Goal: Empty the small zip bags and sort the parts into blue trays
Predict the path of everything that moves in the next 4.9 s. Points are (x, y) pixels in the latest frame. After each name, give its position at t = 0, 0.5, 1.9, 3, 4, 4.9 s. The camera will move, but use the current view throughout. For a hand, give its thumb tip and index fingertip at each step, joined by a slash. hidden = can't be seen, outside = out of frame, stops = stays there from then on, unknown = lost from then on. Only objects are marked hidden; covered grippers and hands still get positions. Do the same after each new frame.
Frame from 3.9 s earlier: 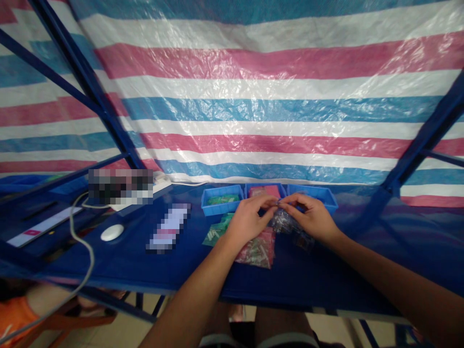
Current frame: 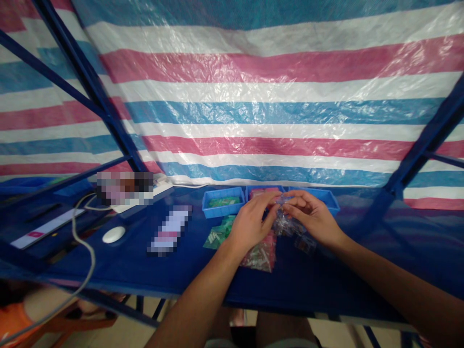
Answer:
small clear zip bag of parts: (281, 208) (303, 200) hidden hidden hidden hidden
left hand: (278, 211)/(282, 198) (273, 208)/(276, 197) (277, 214)/(283, 201) (275, 215)/(280, 201) (280, 211)/(281, 203) (286, 218)/(283, 208)
right hand: (287, 207)/(284, 198) (311, 191)/(307, 182) (285, 213)/(284, 198) (283, 216)/(282, 207) (286, 214)/(283, 205) (289, 209)/(282, 206)

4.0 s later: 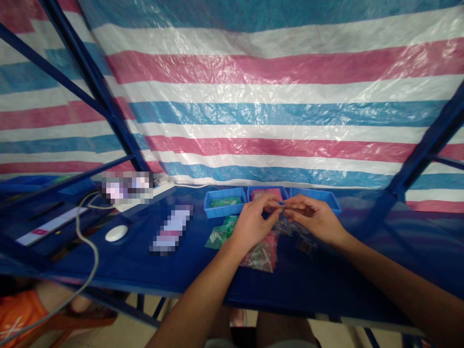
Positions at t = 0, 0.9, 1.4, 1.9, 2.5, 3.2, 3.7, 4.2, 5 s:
small clear zip bag of parts: (283, 212) (285, 212) (282, 212) (305, 203) (306, 202) hidden hidden hidden hidden
small clear zip bag with brown part: (307, 246) (307, 246) (307, 246) (307, 246) (304, 241) (286, 215) (283, 213) stops
left hand: (281, 211)/(283, 203) (288, 218)/(284, 208) (280, 210)/(283, 205) (272, 208)/(274, 200) (272, 207)/(274, 203) (282, 216)/(281, 205) (282, 214)/(283, 213) (278, 208)/(280, 205) (278, 219)/(282, 205)
right hand: (288, 214)/(285, 206) (291, 210)/(284, 206) (289, 211)/(284, 208) (306, 207)/(302, 197) (301, 243)/(292, 236) (292, 210)/(293, 218) (287, 216)/(282, 207) (285, 212)/(284, 210) (282, 221)/(279, 203)

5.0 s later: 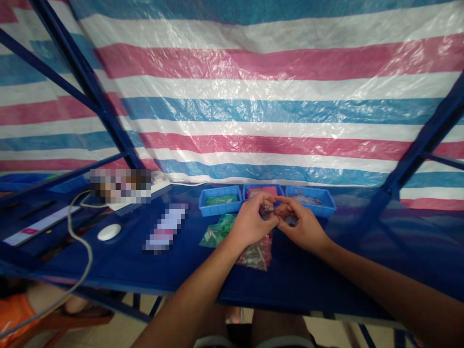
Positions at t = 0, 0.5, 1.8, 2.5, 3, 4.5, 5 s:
small clear zip bag with brown part: (275, 213) (279, 215) (276, 211) (277, 208) (300, 198) (303, 198) hidden
left hand: (273, 218)/(277, 204) (274, 214)/(278, 199) (275, 208)/(276, 201) (273, 206)/(277, 204) (268, 207)/(270, 203) (277, 216)/(280, 216) (280, 226)/(282, 223)
right hand: (276, 219)/(273, 201) (281, 214)/(276, 195) (281, 210)/(280, 200) (283, 208)/(283, 196) (304, 195)/(300, 191) (281, 215)/(281, 214) (287, 224)/(287, 221)

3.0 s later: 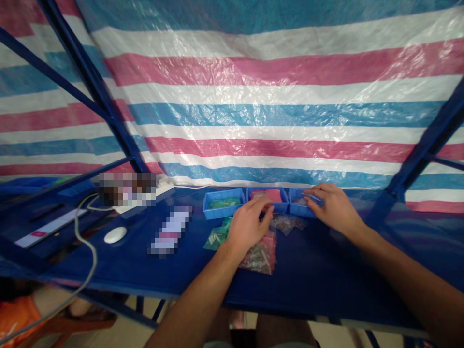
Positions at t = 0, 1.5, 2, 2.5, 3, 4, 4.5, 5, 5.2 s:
left hand: (272, 209)/(274, 206) (281, 219)/(284, 219) (285, 229)/(287, 226) (283, 230)/(282, 228) (280, 225)/(282, 222) (283, 212)/(288, 213) (278, 216)/(280, 214) (281, 212)/(284, 208) (280, 213)/(281, 212)
right hand: (308, 198)/(303, 194) (286, 218)/(285, 216) (291, 227)/(292, 224) (291, 226)/(291, 227) (290, 222)/(292, 223) (286, 219)/(284, 216) (285, 216)/(281, 212) (285, 219)/(279, 213) (288, 214)/(287, 205)

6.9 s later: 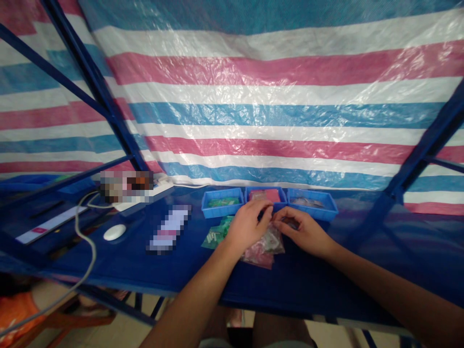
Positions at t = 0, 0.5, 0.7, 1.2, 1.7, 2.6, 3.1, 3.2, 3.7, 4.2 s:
pink zip bag of metal parts: (270, 238) (275, 217) (274, 211) (274, 212) (281, 208) (282, 208) (272, 205) (275, 208) (284, 207) (279, 197)
left hand: (273, 211)/(276, 208) (274, 210)/(276, 200) (275, 212)/(266, 190) (274, 208)/(273, 193) (273, 209)/(275, 201) (272, 205)/(272, 196) (272, 206)/(273, 203) (274, 207)/(274, 202) (279, 216)/(275, 207) (272, 205)/(265, 193)
right hand: (275, 223)/(276, 225) (280, 215)/(280, 208) (287, 206)/(288, 203) (284, 212)/(283, 209) (290, 204)/(293, 205) (289, 205)/(292, 204) (290, 204)/(288, 200) (289, 206)/(289, 195) (298, 200)/(296, 203) (287, 209)/(284, 205)

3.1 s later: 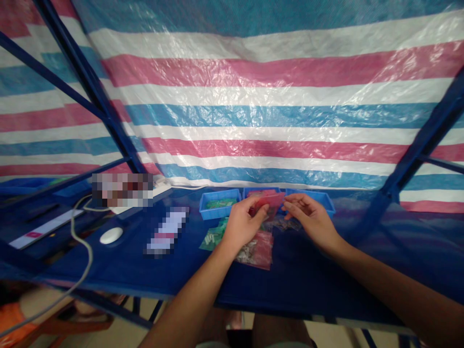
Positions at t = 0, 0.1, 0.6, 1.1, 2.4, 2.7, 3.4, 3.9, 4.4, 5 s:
pink zip bag of metal parts: (269, 206) (272, 209) (281, 208) (275, 198) (273, 208) (267, 194) (263, 196) stops
left hand: (269, 207)/(270, 204) (271, 208)/(271, 203) (276, 217)/(273, 208) (269, 206)/(262, 194) (270, 209)/(269, 200) (257, 204)/(259, 194) (261, 206)/(263, 200) (261, 207)/(259, 203) (259, 204)/(262, 193) (277, 222)/(280, 209)
right hand: (287, 205)/(285, 201) (286, 207)/(286, 196) (295, 201)/(293, 204) (284, 210)/(281, 205) (284, 208)/(278, 202) (275, 192)/(271, 188) (264, 195)/(263, 195) (269, 208)/(265, 203) (280, 237)/(266, 231) (283, 216)/(282, 213)

